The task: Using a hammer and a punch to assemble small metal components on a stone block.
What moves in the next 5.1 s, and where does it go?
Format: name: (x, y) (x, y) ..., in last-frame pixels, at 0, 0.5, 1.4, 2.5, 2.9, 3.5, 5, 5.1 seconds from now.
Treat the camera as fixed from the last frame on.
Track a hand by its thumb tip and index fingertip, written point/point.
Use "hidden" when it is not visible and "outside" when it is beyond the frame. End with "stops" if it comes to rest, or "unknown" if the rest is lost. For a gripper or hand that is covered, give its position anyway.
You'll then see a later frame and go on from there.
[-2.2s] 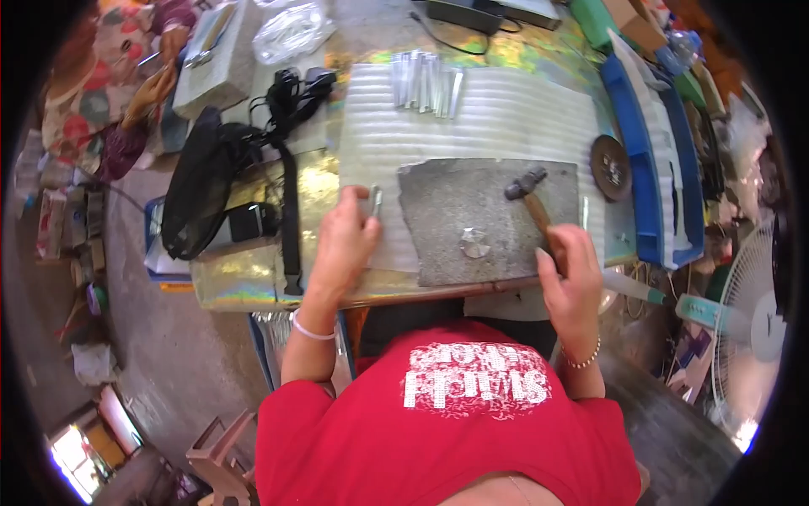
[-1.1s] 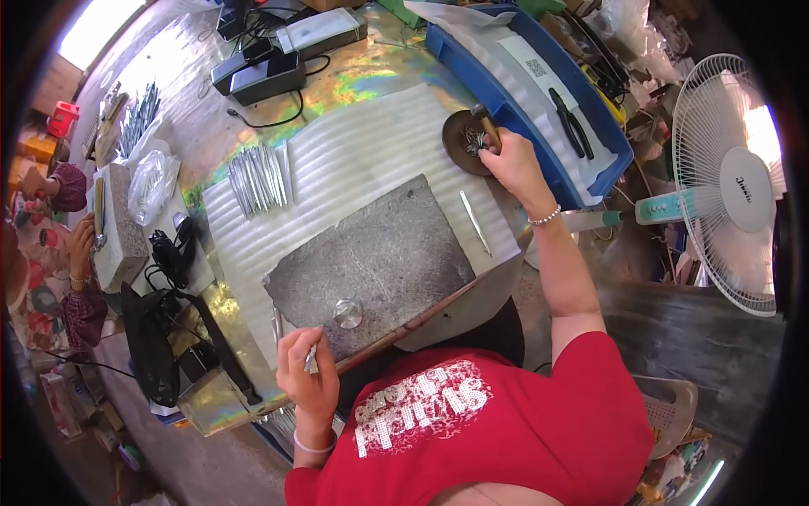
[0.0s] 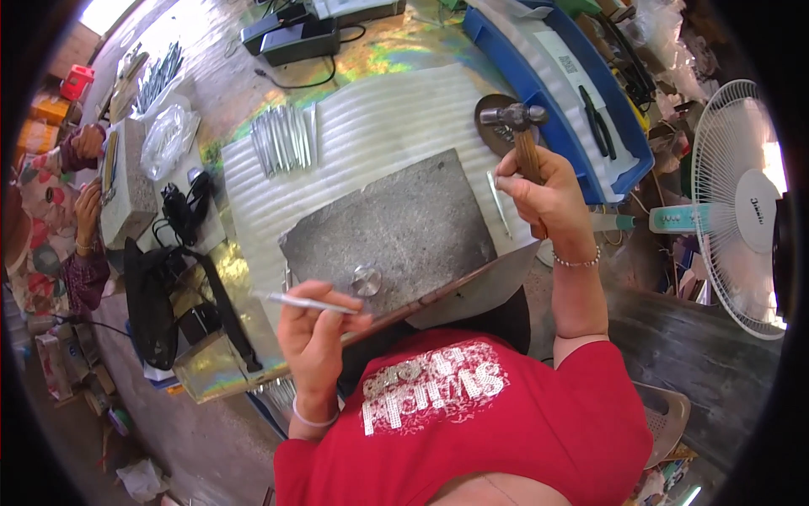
ball-peen hammer with wooden handle: (526, 154) (435, 258) (425, 254) (419, 261) (418, 263) (423, 274) (437, 343) (548, 390)
slim silver metal component: (307, 302) (350, 284) (319, 299) (323, 299) (322, 299) (371, 320) (381, 294) (388, 295)
left hand: (331, 308)/(322, 285) (362, 294)/(377, 283) (336, 305)/(343, 299) (350, 290)/(356, 285) (349, 288)/(354, 285) (364, 302)/(371, 288) (371, 299)/(376, 288) (369, 298)/(377, 288)
right hand: (504, 182)/(507, 176) (420, 307)/(418, 293) (400, 299)/(399, 266) (408, 282)/(405, 260) (407, 283)/(407, 259) (405, 304)/(399, 273) (468, 358)/(433, 328) (495, 390)/(479, 363)

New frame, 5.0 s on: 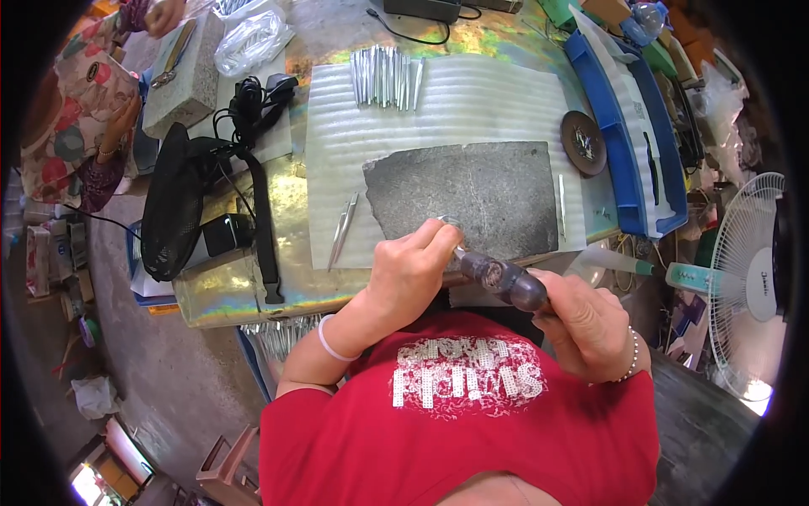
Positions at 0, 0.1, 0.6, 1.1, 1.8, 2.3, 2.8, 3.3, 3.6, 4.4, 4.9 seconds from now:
ball-peen hammer with wooden handle: (531, 297) (629, 351) (664, 396) (514, 196) (507, 203) stops
slim silver metal component: (455, 249) (462, 252) (462, 249) (389, 210) (412, 230) (481, 257) (490, 256) (484, 270) (482, 277) (480, 292) (500, 299)
slim silver metal component: (562, 206) (562, 206) (562, 206) (562, 206) (558, 191) (540, 279) (505, 254) (492, 268) (487, 276) (485, 290) (505, 297)
left hand: (440, 252)/(454, 241) (440, 250)/(456, 241) (447, 251)/(456, 242) (411, 219)/(425, 222) (429, 228)/(432, 221) (483, 258)/(495, 240) (482, 274)/(480, 259) (484, 277)/(475, 270) (489, 259)/(483, 259) (500, 277)/(480, 273) (520, 276)/(498, 279)
right hand: (544, 323)/(542, 278) (571, 355)/(573, 320) (561, 322)/(554, 279) (523, 228)/(525, 190) (560, 200)/(568, 200) (549, 262)/(544, 251) (495, 261)/(502, 247) (493, 258)/(499, 260) (497, 219)/(503, 234) (502, 230)/(504, 243) (525, 239)/(525, 257)

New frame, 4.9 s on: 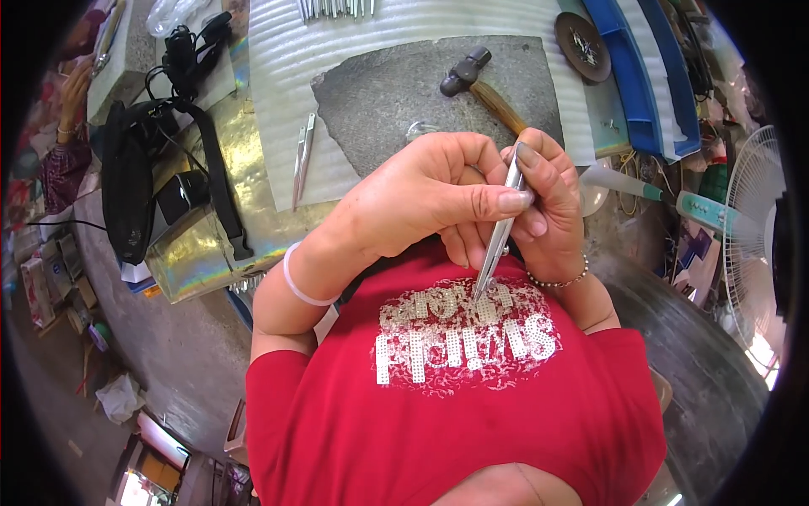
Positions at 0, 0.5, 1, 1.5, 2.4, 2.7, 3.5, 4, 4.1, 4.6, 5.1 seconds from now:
slim silver metal component: (499, 225) (505, 217) (510, 212) (468, 191) (476, 196) (468, 220) (471, 214) (470, 230) (467, 228) (464, 219) (390, 144)
slim silver metal component: (506, 223) (512, 214) (516, 209) (577, 140) (572, 114) stops
left hand: (525, 193)/(495, 199) (537, 193)/(500, 196) (543, 184)/(511, 185) (475, 165)/(459, 152) (469, 229)/(462, 212) (475, 228)/(463, 231) (479, 217)/(479, 219) (479, 229)/(477, 226) (478, 226)/(476, 225) (475, 219)/(471, 219) (345, 140)/(358, 119)
right hand: (526, 146)/(528, 169) (543, 140)/(538, 161) (549, 135)/(546, 155) (589, 99)/(588, 107) (486, 187)/(484, 180) (471, 181)/(467, 185) (469, 175)/(468, 175) (467, 185)/(465, 188) (465, 183)/(462, 185) (460, 171)/(457, 176) (460, 166)/(447, 133)

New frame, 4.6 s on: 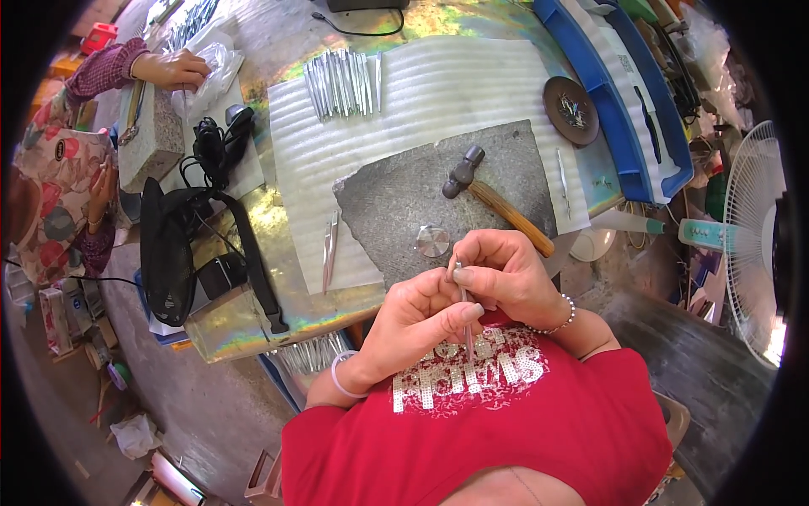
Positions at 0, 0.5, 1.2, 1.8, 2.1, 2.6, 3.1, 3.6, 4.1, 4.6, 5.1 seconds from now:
ball-peen hammer with wooden handle: (496, 202) (496, 202) (496, 202) (500, 197) (601, 119) (567, 91) (574, 93) (601, 96) (562, 180) (511, 240) (479, 259)
slim silver metal component: (464, 307) (402, 255) (298, 82) hidden hidden hidden hidden hidden hidden hidden hidden
slim silver metal component: (331, 252) (331, 252) (331, 252) (286, 253) (350, 281) (363, 267) (346, 262) (364, 266) (415, 238) (424, 252) (412, 259)
left hand: (473, 306)/(471, 304) (366, 255)/(375, 234) (331, 102)/(315, 93) (299, 235)/(290, 245) (358, 262)/(351, 253) (373, 255)/(375, 245) (360, 260)/(360, 250) (383, 274)/(379, 260) (428, 255)/(437, 243) (423, 256)/(436, 247) (419, 258)/(433, 253)
right hand: (459, 270)/(457, 273) (458, 267)/(446, 240) (498, 290)/(494, 274) (520, 220)/(522, 192) (594, 134)/(596, 130) (569, 107)/(575, 108) (575, 111)/(582, 109) (590, 105)/(587, 104) (532, 217)/(533, 221) (469, 271)/(471, 266) (459, 279)/(466, 247)

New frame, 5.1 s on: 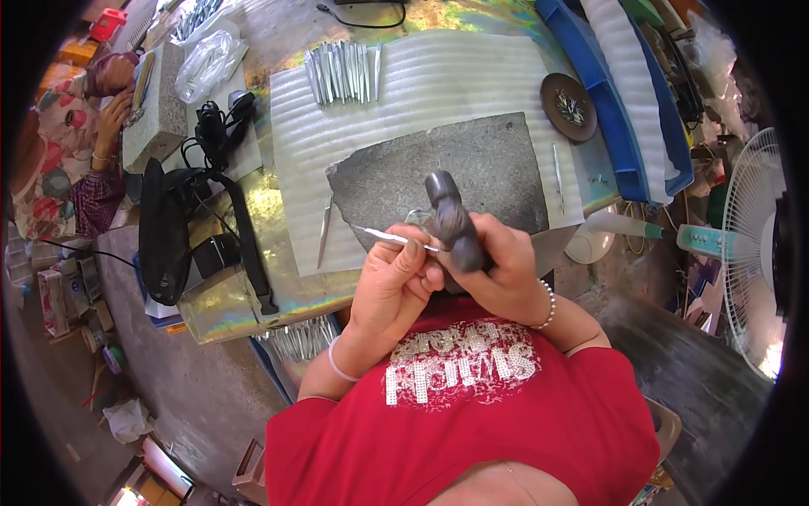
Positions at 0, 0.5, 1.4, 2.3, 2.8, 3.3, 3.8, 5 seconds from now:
ball-peen hammer with wooden handle: (465, 243) (489, 214) (490, 218) (502, 270) (685, 420) (488, 288) (486, 176) (487, 183)
slim silver metal component: (557, 176) (557, 176) (557, 176) (557, 176) (557, 176) (557, 176) (557, 176) (487, 264)
slim silver metal component: (398, 239) (361, 227) (379, 234) (434, 247) (434, 242) (420, 235) (348, 210) (456, 240)
left hand: (406, 240)/(420, 236) (398, 233)/(398, 224) (407, 231)/(409, 232) (426, 252)/(430, 236) (419, 239)/(428, 232) (419, 239)/(425, 233) (373, 215)/(387, 216) (452, 261)/(459, 232)
right hand: (445, 262)/(452, 230) (471, 228)/(469, 213) (470, 236)/(475, 219) (509, 300)/(503, 246) (570, 341)/(567, 325) (539, 314)/(522, 264) (506, 204)/(505, 169) (500, 248)/(486, 237)

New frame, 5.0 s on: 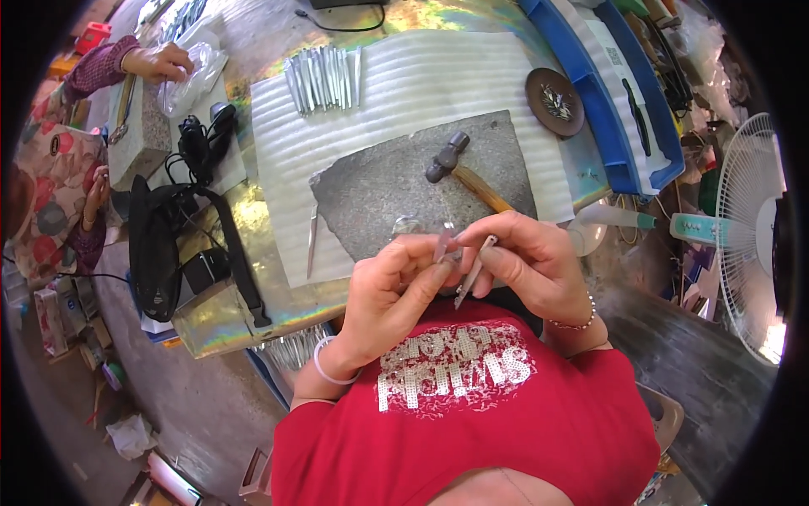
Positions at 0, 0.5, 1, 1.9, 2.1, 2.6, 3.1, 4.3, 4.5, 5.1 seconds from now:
ball-peen hammer with wooden handle: (474, 185) (474, 185) (474, 185) (474, 185) (474, 185) (474, 185) (473, 181) (467, 228) (465, 228) (438, 283)
slim silver metal component: (475, 271) (455, 256) (444, 269) (439, 301) (441, 299) (560, 193) (534, 173) stops
slim silver metal component: (442, 248) (451, 258) (443, 276) (453, 292) (456, 289) (340, 261) (344, 243) (365, 236) (366, 238) hidden
left hand: (440, 268)/(446, 238) (438, 277)/(438, 258) (449, 281)/(440, 278) (471, 266)/(456, 263) (474, 268)/(458, 267) (370, 263)/(343, 242) (381, 251)/(378, 245) (396, 236)/(396, 238) (396, 236)/(395, 238) (410, 263)/(417, 253)
right hand: (488, 255)/(473, 243) (448, 269)/(452, 253) (449, 259)/(459, 260) (471, 220)/(478, 237) (474, 222)/(479, 239) (559, 141)/(563, 151) (496, 211)/(493, 172) (474, 254)/(463, 213) (476, 257)/(463, 216) (430, 297)/(425, 267)

